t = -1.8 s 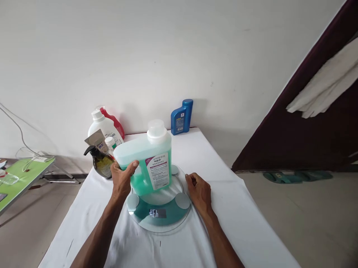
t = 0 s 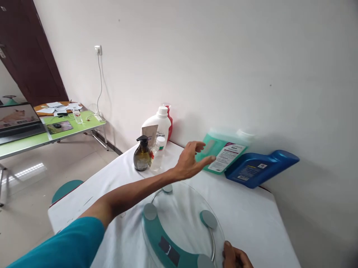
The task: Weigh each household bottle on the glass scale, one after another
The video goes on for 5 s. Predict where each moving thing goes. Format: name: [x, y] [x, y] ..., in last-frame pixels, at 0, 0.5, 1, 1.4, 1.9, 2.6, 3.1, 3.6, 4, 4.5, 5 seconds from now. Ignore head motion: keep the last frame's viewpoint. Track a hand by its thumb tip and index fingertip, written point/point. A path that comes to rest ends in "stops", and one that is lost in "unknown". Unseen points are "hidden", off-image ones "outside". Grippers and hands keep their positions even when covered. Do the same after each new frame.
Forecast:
dark olive pump bottle: [142, 156] [142, 153] [133, 150] [162, 171] [190, 192] [193, 195] stops
left hand: [215, 156]/[204, 148] [146, 162]/[139, 153] [142, 158]/[133, 151] [172, 189]/[163, 171] [198, 214]/[187, 191] [154, 168]/[152, 171] [153, 171]/[150, 176] [153, 174]/[151, 177] stops

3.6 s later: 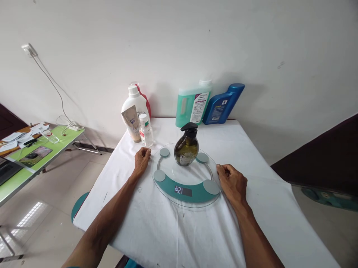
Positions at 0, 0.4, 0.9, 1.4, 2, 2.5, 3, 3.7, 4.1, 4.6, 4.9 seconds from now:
dark olive pump bottle: [186, 147] [186, 147] [186, 147] [186, 147] [186, 147] [186, 147] [186, 147] [186, 147] [186, 147] [186, 147] [193, 130]
left hand: [151, 149]/[150, 154] [151, 150]/[150, 154] [151, 150]/[150, 154] [151, 150]/[150, 154] [151, 150]/[150, 154] [151, 150]/[150, 154] [151, 150]/[150, 154] [147, 144]/[149, 150] [183, 150]/[171, 138] [195, 159]/[184, 148] [205, 140]/[194, 131]

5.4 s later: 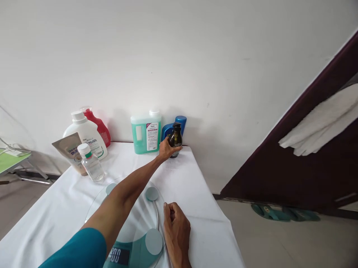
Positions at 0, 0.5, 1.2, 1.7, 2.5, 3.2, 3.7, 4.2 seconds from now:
beige squeeze tube: [72, 153] [72, 153] [72, 153] [79, 152] [100, 178] [129, 185] [127, 187] [127, 187]
left hand: [182, 149]/[173, 142] [181, 151]/[171, 142] [69, 171]/[61, 169] [86, 165]/[81, 163] [112, 204]/[112, 194] [126, 212]/[122, 191] [85, 181]/[88, 193] [88, 183]/[90, 195]
right hand: [166, 202]/[167, 217] [164, 202]/[167, 217] [162, 204]/[166, 214] stops

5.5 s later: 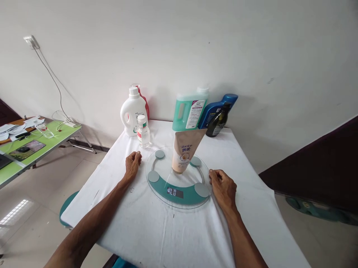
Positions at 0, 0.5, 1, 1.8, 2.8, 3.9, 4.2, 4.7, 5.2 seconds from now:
beige squeeze tube: [186, 150] [186, 150] [186, 150] [181, 150] [201, 115] [207, 120] stops
small clear bottle with white cap: [143, 132] [143, 132] [143, 132] [143, 132] [143, 132] [143, 132] [144, 131] [138, 127] [174, 148]
left hand: [141, 150]/[140, 159] [145, 144]/[145, 153] [147, 144]/[146, 151] [190, 169]/[184, 160] [212, 128]/[205, 124] [167, 133]/[157, 124] [153, 140]/[140, 130] [149, 133]/[139, 128] [188, 159]/[176, 148]

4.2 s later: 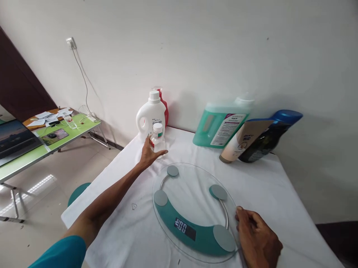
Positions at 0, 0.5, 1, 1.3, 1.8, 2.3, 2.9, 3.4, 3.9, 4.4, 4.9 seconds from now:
small clear bottle with white cap: [158, 139] [152, 134] [192, 171] [202, 180] stops
left hand: [167, 151]/[154, 137] [163, 143]/[153, 135] [209, 192]/[193, 171] [213, 200]/[197, 179] [170, 163]/[169, 160] [158, 158]/[159, 163] [159, 159]/[159, 162] stops

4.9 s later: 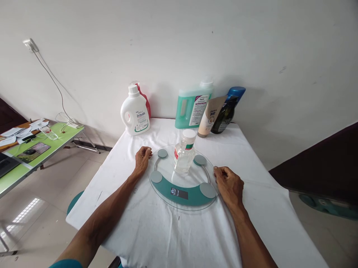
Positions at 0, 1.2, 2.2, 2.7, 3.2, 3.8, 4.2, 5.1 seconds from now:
small clear bottle with white cap: [185, 153] [185, 153] [184, 155] [181, 136] [194, 117] [194, 120] stops
white laundry detergent jug: [135, 111] [135, 111] [135, 111] [135, 111] [135, 111] [135, 111] [135, 111] [126, 109]
left hand: [150, 147]/[150, 151] [150, 146]/[150, 148] [193, 165]/[183, 148] [192, 146]/[182, 137] [204, 126]/[190, 121] [202, 129]/[189, 124] [138, 118]/[125, 114] [124, 108]/[117, 116]

